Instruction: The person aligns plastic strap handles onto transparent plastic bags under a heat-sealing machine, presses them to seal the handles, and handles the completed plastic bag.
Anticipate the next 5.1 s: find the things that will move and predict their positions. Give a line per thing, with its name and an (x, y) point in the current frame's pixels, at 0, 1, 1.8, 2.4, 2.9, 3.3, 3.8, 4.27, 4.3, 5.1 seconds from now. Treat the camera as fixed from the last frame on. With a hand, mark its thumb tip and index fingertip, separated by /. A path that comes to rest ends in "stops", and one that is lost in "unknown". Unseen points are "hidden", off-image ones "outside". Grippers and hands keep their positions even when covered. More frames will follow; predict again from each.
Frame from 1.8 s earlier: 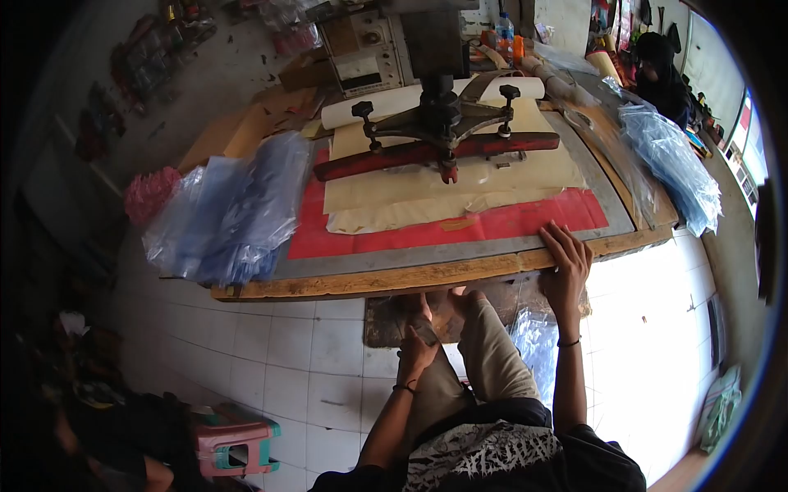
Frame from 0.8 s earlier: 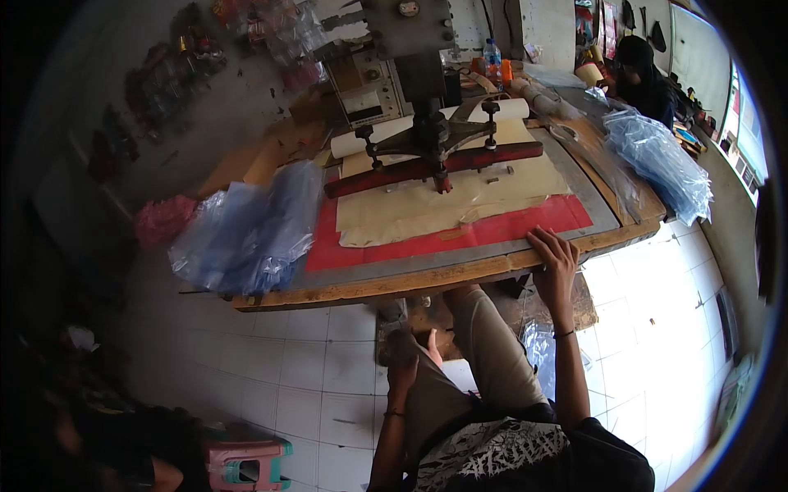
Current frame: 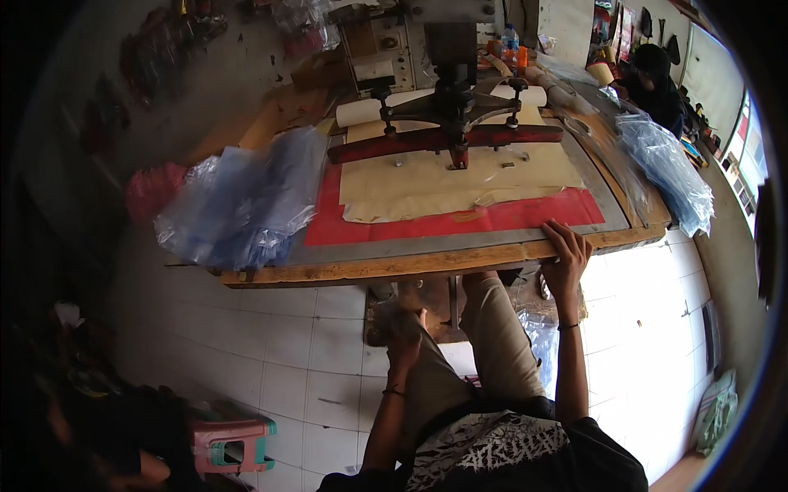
left hand: (421, 334)/(395, 322) (486, 229)/(486, 225) (494, 237)/(495, 228) (508, 224)/(502, 212) (507, 223)/(510, 204) (507, 233)/(503, 216) stops
right hand: (554, 253)/(547, 225) (541, 192)/(538, 188) (501, 200)/(518, 193) (501, 197)/(517, 192) (502, 198)/(518, 194) (503, 199)/(519, 193) (502, 199)/(518, 194) (503, 198)/(518, 193) (502, 197)/(518, 193) (518, 163)/(532, 165)

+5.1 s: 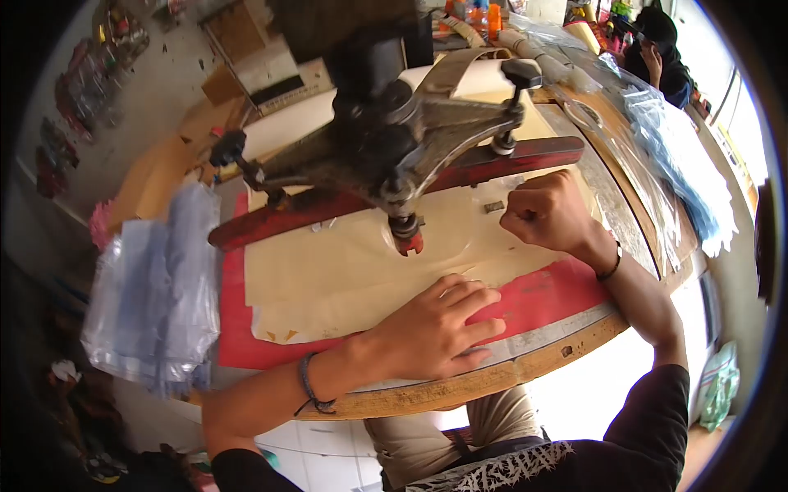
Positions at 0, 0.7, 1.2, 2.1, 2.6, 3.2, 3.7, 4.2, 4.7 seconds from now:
transparent plastic bag with strap handle: (419, 234) (400, 209) (416, 207) (435, 211) (424, 213) (421, 210) (426, 208) (418, 205) (408, 196)
left hand: (486, 354)/(495, 327) (351, 239)/(347, 236) (353, 234)/(363, 217) (359, 237)/(366, 215) (358, 237)/(370, 212) (359, 235)/(369, 211) (357, 233)/(370, 204) (357, 235)/(369, 204) (367, 229)/(354, 215)
right hand: (512, 212)/(535, 218) (495, 207)/(487, 186) (493, 209)/(480, 192) (485, 206)/(476, 196) (487, 206)/(479, 199) (483, 209)/(478, 202) (483, 210)/(478, 205) (484, 215)/(480, 208) (488, 215)/(482, 206)

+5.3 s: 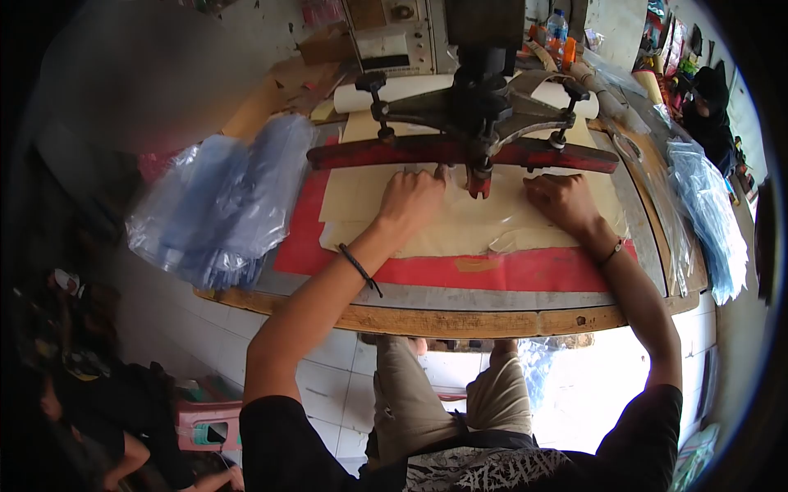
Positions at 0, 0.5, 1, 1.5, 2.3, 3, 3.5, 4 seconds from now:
transparent plastic bag with strap handle: (485, 192) (488, 192) (485, 192) (482, 198) (482, 197) (481, 226) stops
left hand: (434, 183)/(437, 165) (437, 181)/(431, 184) (431, 183)/(434, 168) (435, 197)/(424, 190) (410, 191)/(408, 201) (379, 238)/(376, 244) (392, 218)/(374, 240) (381, 236)/(357, 249)
right hand: (534, 191)/(528, 183) (533, 190)/(530, 183) (536, 190)/(530, 182) (541, 199)/(539, 195) (569, 195)/(577, 199) (569, 229)/(574, 233) (566, 208)/(574, 222) (570, 243)/(575, 246)

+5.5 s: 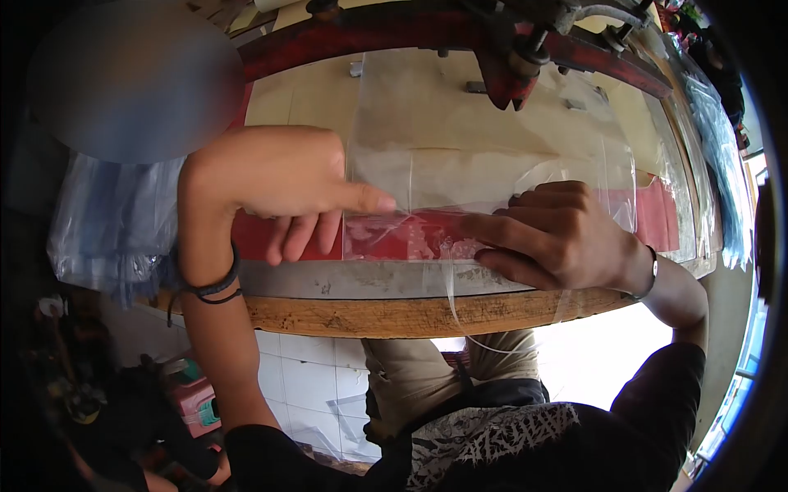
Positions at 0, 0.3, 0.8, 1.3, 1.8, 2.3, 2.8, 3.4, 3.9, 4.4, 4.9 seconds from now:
transparent plastic bag with strap handle: (486, 166) (501, 164) (499, 157) (505, 163) (539, 171) (541, 171) (516, 172) (512, 173) (517, 171) (521, 174) (527, 165)
left hand: (385, 210)/(312, 245) (432, 262)/(381, 279) (441, 235)/(401, 244) (437, 242)/(394, 243) (439, 233)/(400, 234) (454, 279)/(456, 239) (459, 225)/(450, 220) (448, 246)/(440, 232) (454, 200)/(445, 209) (445, 253)/(440, 208) (445, 196)/(437, 202)
right hand: (494, 256)/(473, 225) (503, 260)/(483, 229) (509, 258)/(498, 238) (557, 231)/(553, 219) (590, 255)/(585, 244) (589, 253)/(584, 236) (599, 284)/(578, 244) (582, 250)/(584, 240) (581, 212)/(579, 210) (579, 191)/(571, 191) (580, 189)/(573, 199)

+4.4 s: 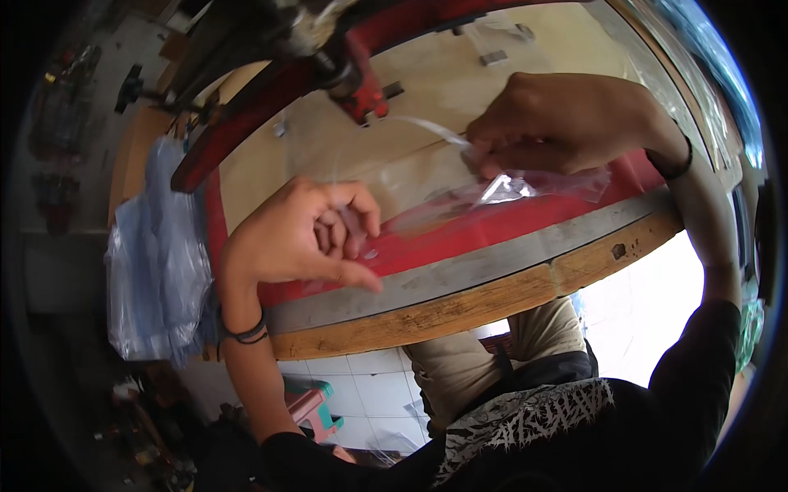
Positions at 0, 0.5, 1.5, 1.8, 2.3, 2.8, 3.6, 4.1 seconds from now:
transparent plastic bag with strap handle: (425, 172) (429, 160) (410, 162) (408, 158) (407, 158) (403, 164) (384, 165) (385, 164)
left hand: (373, 273)/(362, 233) (365, 221)/(362, 228) (359, 227)/(361, 231) (353, 225)/(355, 231) (354, 221)/(353, 233) (353, 232)/(360, 231) stops
right hand: (501, 162)/(501, 161) (483, 167)/(504, 170) (503, 182)/(508, 173) (500, 179)/(509, 172) (498, 175)/(506, 172) (502, 181)/(513, 173) (501, 176)/(509, 162) (498, 175)/(509, 164)

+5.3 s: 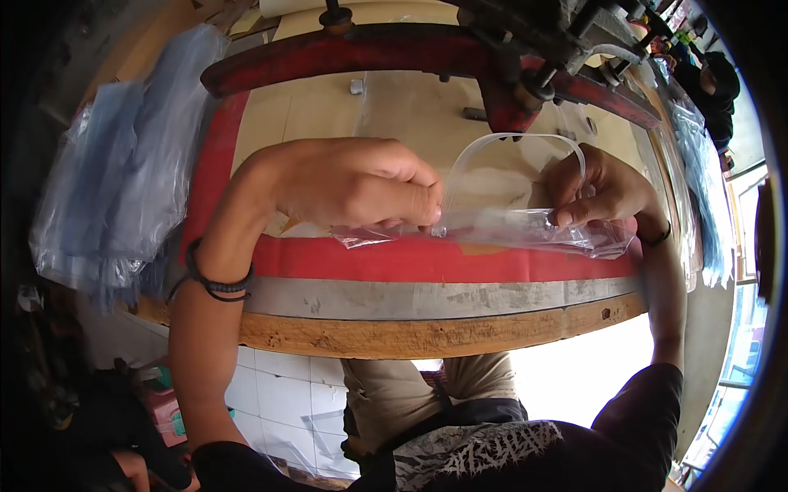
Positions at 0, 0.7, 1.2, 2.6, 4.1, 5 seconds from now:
left hand: (437, 223)/(422, 237) (445, 239)/(423, 232) (448, 243)/(418, 233) (447, 241)/(424, 236) (427, 232)/(418, 233) (429, 231)/(418, 228)

